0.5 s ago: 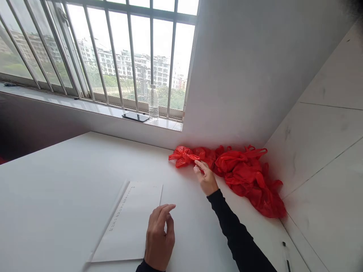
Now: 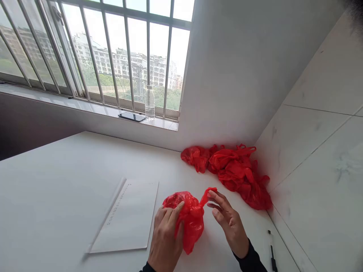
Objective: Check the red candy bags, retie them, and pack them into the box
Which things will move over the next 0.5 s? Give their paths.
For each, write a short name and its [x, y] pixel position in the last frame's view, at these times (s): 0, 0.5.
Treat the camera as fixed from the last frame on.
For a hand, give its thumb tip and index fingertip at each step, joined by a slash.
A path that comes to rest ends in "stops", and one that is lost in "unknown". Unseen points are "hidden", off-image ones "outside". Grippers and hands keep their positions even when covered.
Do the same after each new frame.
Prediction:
red plastic candy bag: [187, 217] [197, 237]
left hand: [181, 220]/[186, 207] [186, 230]/[185, 241]
right hand: [215, 210]/[210, 194] [216, 218]/[212, 224]

